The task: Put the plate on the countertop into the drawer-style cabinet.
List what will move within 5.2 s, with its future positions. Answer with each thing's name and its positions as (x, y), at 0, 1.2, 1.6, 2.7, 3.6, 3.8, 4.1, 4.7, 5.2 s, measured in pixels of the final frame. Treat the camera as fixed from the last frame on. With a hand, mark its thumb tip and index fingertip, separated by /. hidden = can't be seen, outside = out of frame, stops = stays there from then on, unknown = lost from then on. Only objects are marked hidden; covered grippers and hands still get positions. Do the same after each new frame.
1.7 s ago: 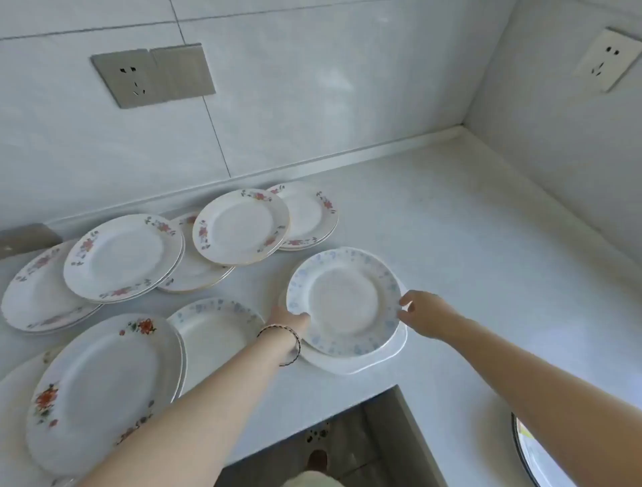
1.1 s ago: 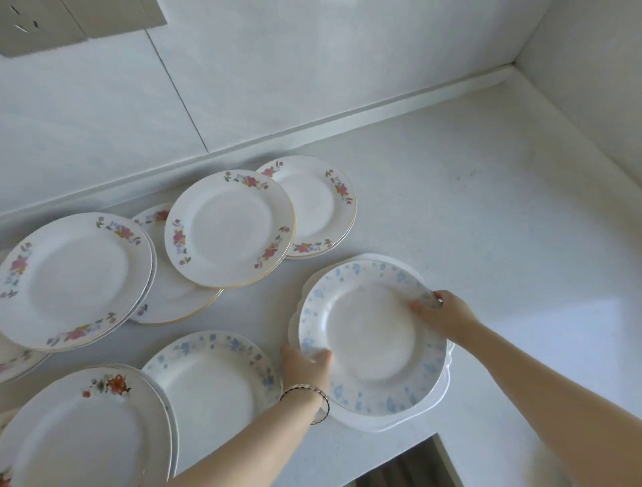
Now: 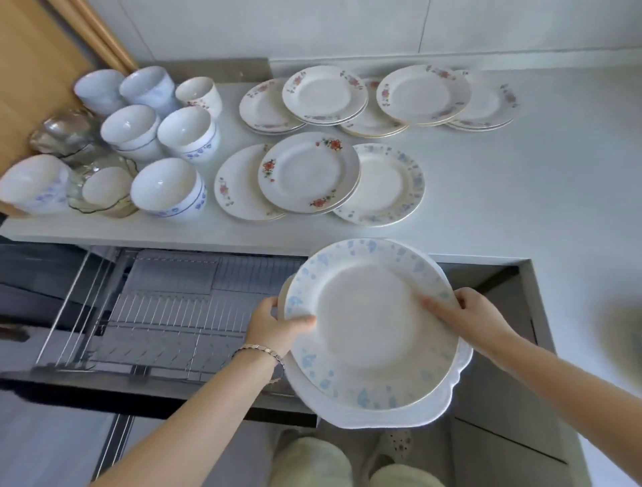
blue-patterned plate stacked on white scalloped platter: (371, 326) (264, 291) (266, 292) (272, 288) (258, 286) stops
plates with orange flowers: (309, 173) (309, 173) (309, 173) (309, 173) (309, 173) (309, 173) (312, 177) (285, 210) (214, 321)
left hand: (314, 319)/(296, 302) (242, 285)/(238, 276) (245, 284)/(239, 280) (243, 295)/(239, 289) (244, 251)/(254, 252) (266, 198)/(265, 184) (268, 180)/(266, 183) (236, 224)/(236, 208) (166, 323)/(173, 307)
right hand: (418, 296)/(439, 312) (289, 290)/(306, 295) (296, 323)/(293, 322) (301, 322)/(301, 320) (278, 274)/(281, 279) (315, 205)/(310, 208) (353, 174)/(369, 171) (329, 211)/(329, 204) (251, 335)/(251, 329)

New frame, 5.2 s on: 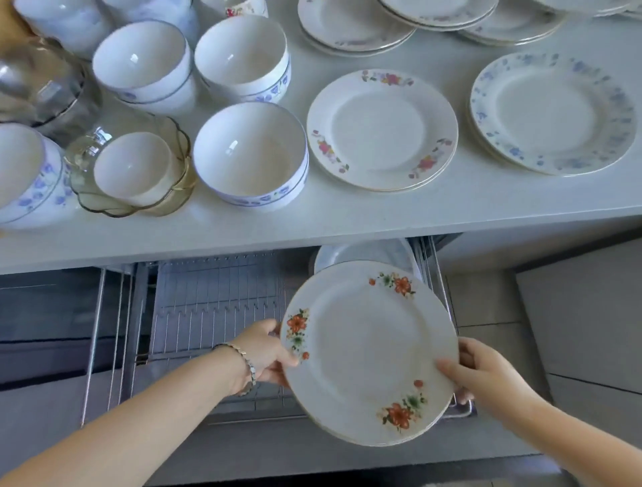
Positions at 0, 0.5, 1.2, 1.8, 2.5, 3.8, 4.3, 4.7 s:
plates with orange flowers: (369, 351) (359, 292) (364, 279) (379, 274) (379, 274) (379, 274) (379, 274) hidden
plates with blue-patterned rims: (552, 112) (552, 112) (552, 112) (552, 112) (517, 135) (386, 346) (361, 290) (364, 276)
left hand: (296, 368)/(299, 341) (318, 303)/(312, 295) (322, 301)/(324, 279) (370, 279)/(383, 288) (502, 161)/(484, 145) (319, 366)/(315, 323) (315, 308)/(311, 290) (317, 296)/(316, 280)
right hand: (436, 363)/(430, 354) (403, 305)/(398, 297) (408, 300)/(401, 297) (444, 286)/(442, 289) (623, 99)/(613, 107) (447, 360)/(446, 350) (403, 299)/(401, 300) (409, 293)/(411, 279)

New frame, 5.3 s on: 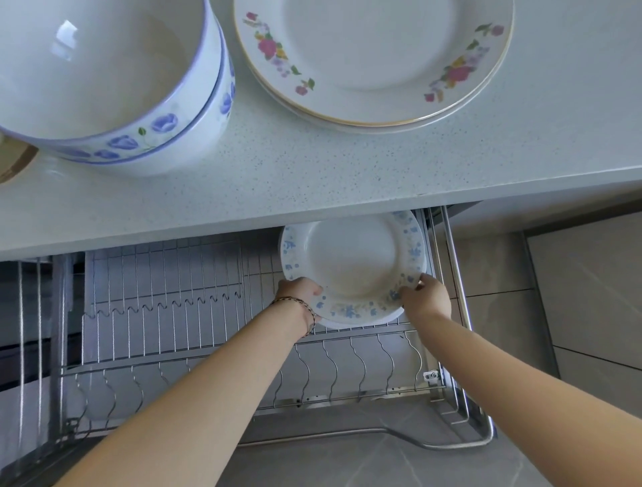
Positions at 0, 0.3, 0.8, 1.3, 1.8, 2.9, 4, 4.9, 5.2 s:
large gold-rimmed plates with pink flowers: (373, 35) (373, 35) (373, 35) (384, 28) (470, 277) (356, 265) (360, 246) stops
left hand: (318, 296)/(311, 286) (321, 300)/(304, 289) (320, 57)/(293, 79) (317, 107)/(304, 85) (346, 362)/(324, 301) (303, 288)/(295, 277) (311, 298)/(302, 280) unknown
right hand: (408, 293)/(402, 284) (415, 298)/(410, 286) outside (504, 44)/(487, 59) (594, 314)/(596, 274) (411, 292)/(415, 287) (419, 297)/(417, 279) unknown

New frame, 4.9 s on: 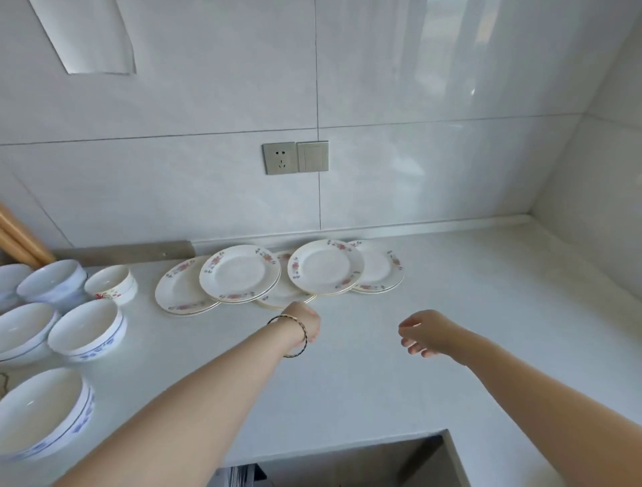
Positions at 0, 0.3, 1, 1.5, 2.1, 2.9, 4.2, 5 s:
gold-rimmed plates with pink flowers: (326, 267) (326, 267) (327, 272) (334, 272) (344, 399) outside outside outside
left hand: (311, 321)/(318, 325) (289, 304)/(298, 306) (296, 287)/(300, 282) (295, 288)/(299, 277) (283, 454)/(290, 427) outside outside outside
right hand: (407, 334)/(399, 337) (394, 301)/(388, 303) (361, 270)/(356, 268) (371, 276)/(366, 269) (410, 410)/(398, 399) outside outside outside

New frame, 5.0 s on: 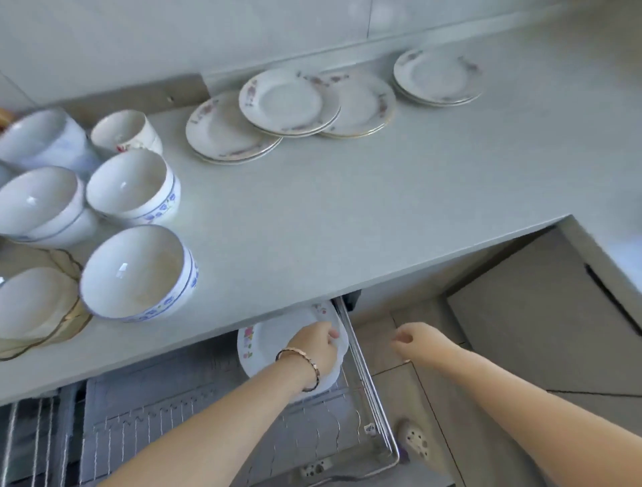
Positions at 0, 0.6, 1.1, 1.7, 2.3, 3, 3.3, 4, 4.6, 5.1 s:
black-rimmed plates with orange tulips: hidden outside outside outside (300, 383) (282, 337) (281, 335) (281, 338) (285, 333) (285, 333)
left hand: (326, 336)/(337, 331) outside outside (558, 290)/(532, 263) (255, 413)/(255, 385) (249, 353)/(249, 336) (253, 356)/(254, 345) (267, 396)/(257, 366) (275, 382)/(285, 376) (450, 222)/(466, 224)
right hand: (395, 344)/(389, 338) outside outside outside (356, 369)/(347, 372) (325, 328)/(320, 328) (319, 350)/(319, 347) (324, 352)/(321, 343) (368, 355)/(365, 365) (566, 174)/(545, 171)

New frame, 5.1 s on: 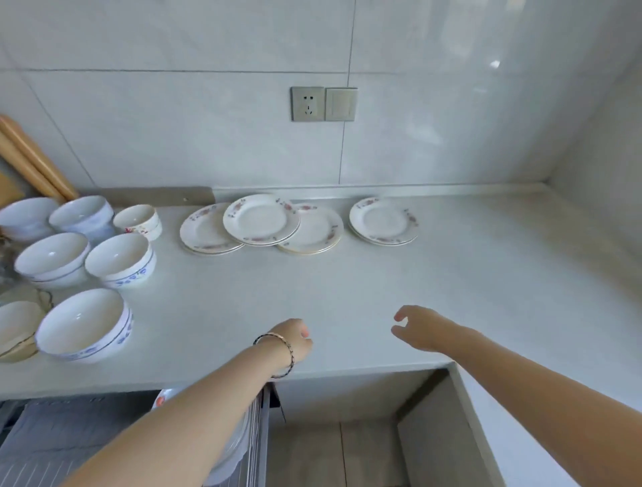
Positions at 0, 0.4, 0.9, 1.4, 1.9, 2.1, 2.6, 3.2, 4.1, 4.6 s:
small gold-rimmed plates with pink flowers: (383, 221) (383, 221) (383, 221) (385, 225) (416, 248) (420, 293) outside outside (95, 447) (110, 435)
left hand: (303, 340)/(311, 345) (330, 281)/(339, 278) (353, 210)/(347, 208) (350, 216)/(349, 217) (370, 248)/(370, 240) (364, 296)/(361, 282) outside outside (49, 449)/(61, 435) (65, 436)/(77, 417)
right hand: (392, 323)/(393, 317) (439, 263)/(436, 260) (425, 223)/(427, 225) (415, 236)/(413, 238) (464, 259)/(455, 251) (480, 302)/(467, 291) (388, 479)/(368, 464) outside (124, 470)/(134, 457) (129, 475)/(137, 469)

